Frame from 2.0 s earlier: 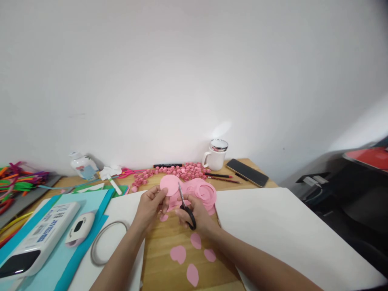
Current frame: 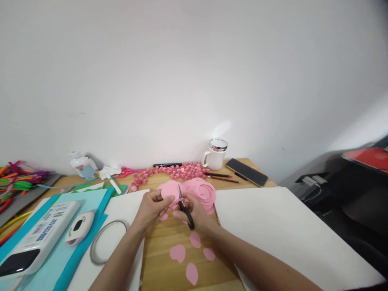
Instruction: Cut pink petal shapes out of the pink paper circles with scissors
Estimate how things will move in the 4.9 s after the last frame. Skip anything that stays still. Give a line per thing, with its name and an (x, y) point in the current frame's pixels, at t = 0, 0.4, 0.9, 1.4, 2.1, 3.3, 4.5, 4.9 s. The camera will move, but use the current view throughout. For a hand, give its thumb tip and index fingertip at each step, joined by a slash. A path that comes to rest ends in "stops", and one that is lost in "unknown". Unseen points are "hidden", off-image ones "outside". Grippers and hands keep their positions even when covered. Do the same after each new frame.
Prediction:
left hand: (178, 199)/(167, 206) (177, 196)/(164, 207) (173, 193)/(162, 205) (170, 191)/(162, 202) (177, 199)/(169, 205) (175, 196)/(167, 203) (173, 192)/(168, 201) (175, 197)/(166, 207)

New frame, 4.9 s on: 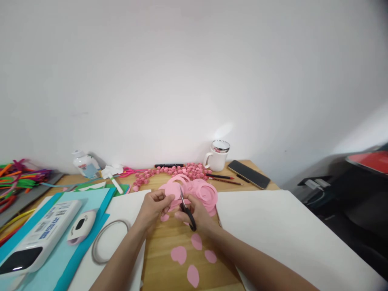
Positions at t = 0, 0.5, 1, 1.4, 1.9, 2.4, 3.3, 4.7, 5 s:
left hand: (178, 198)/(168, 207) (172, 191)/(166, 201) (178, 195)/(170, 204) (178, 198)/(170, 205) (174, 192)/(167, 204) (179, 195)/(169, 206) (175, 192)/(171, 200) (176, 191)/(170, 201) (180, 196)/(171, 205)
right hand: (174, 218)/(179, 204) (175, 214)/(178, 212) (171, 220)/(177, 214) (173, 218)/(178, 208) (173, 217)/(180, 214) (172, 221)/(178, 216) (174, 217)/(180, 216) (172, 220)/(177, 215) (173, 222)/(178, 212)

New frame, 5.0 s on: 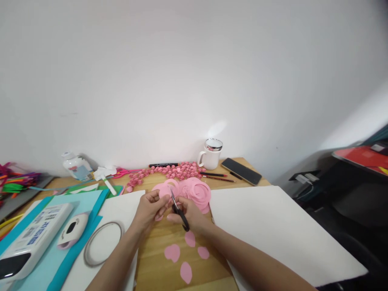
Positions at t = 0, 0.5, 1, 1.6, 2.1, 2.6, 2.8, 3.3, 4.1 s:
black-handled scissors: (177, 209) (178, 207) (178, 207) (178, 207) (177, 208) (178, 208) (178, 208) (188, 198) (241, 125)
pink paper spiral: (167, 190) (167, 190) (167, 190) (167, 190) (166, 189) (167, 190) (166, 192) (166, 192) (206, 134)
left hand: (172, 196)/(164, 205) (169, 193)/(162, 202) (171, 194)/(164, 205) (169, 194)/(161, 204) (167, 191)/(162, 202) (169, 193)/(162, 202) (165, 191)/(161, 199) (164, 191)/(163, 196) (168, 205)/(167, 196)
right hand: (165, 222)/(170, 212) (167, 218)/(173, 212) (167, 220)/(170, 210) (167, 218)/(174, 213) (167, 218)/(173, 214) (166, 218)/(172, 213) (167, 215)/(173, 214) (175, 201)/(183, 192) (216, 125)/(230, 124)

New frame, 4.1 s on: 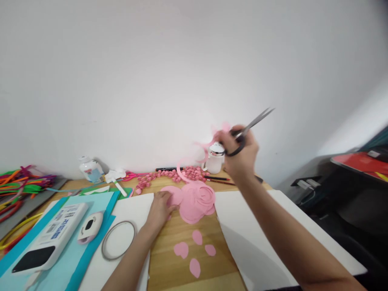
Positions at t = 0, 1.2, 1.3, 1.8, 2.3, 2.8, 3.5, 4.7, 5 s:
black-handled scissors: (243, 133) (225, 180) (224, 183) (201, 187) (190, 197) (184, 202) stops
pink paper spiral: (213, 139) (200, 186) stops
pink paper circle: (172, 195) (170, 192) (169, 192) (169, 182) (165, 181) (167, 185) (167, 188) stops
left hand: (176, 206)/(175, 197) (168, 197)/(168, 202) (167, 197)/(167, 200) (164, 185)/(162, 188) (172, 189)/(173, 197) (177, 193)/(174, 206) (178, 193)/(175, 206) (178, 192)/(174, 207) (180, 194)/(174, 209)
right hand: (222, 132)/(233, 131) (216, 180)/(219, 180) (215, 184)/(217, 187) (190, 193)/(196, 185) (180, 202)/(183, 197) (174, 211)/(179, 205) stops

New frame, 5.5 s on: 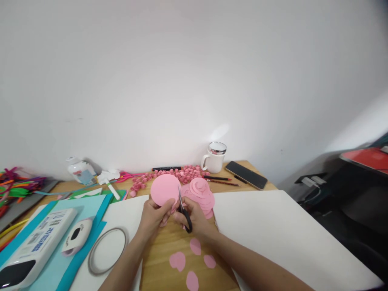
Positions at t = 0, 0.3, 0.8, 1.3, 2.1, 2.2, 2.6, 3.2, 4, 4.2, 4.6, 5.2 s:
right hand: (171, 216)/(176, 212) (171, 217)/(177, 213) (174, 213)/(179, 210) (172, 215)/(181, 209) (175, 212)/(177, 211) (174, 212)/(178, 210) (174, 212)/(181, 206) (174, 213)/(179, 212) (175, 211)/(179, 207) (175, 211)/(180, 208) (171, 219)/(176, 214) (171, 219)/(178, 205)

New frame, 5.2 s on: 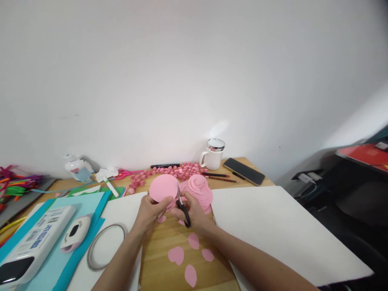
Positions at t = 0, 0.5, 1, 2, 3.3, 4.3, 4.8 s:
left hand: (175, 199)/(161, 212) (172, 195)/(165, 208) (173, 196)/(163, 210) (169, 193)/(164, 204) (171, 194)/(162, 205) (172, 197)/(162, 206) (173, 196)/(164, 210)

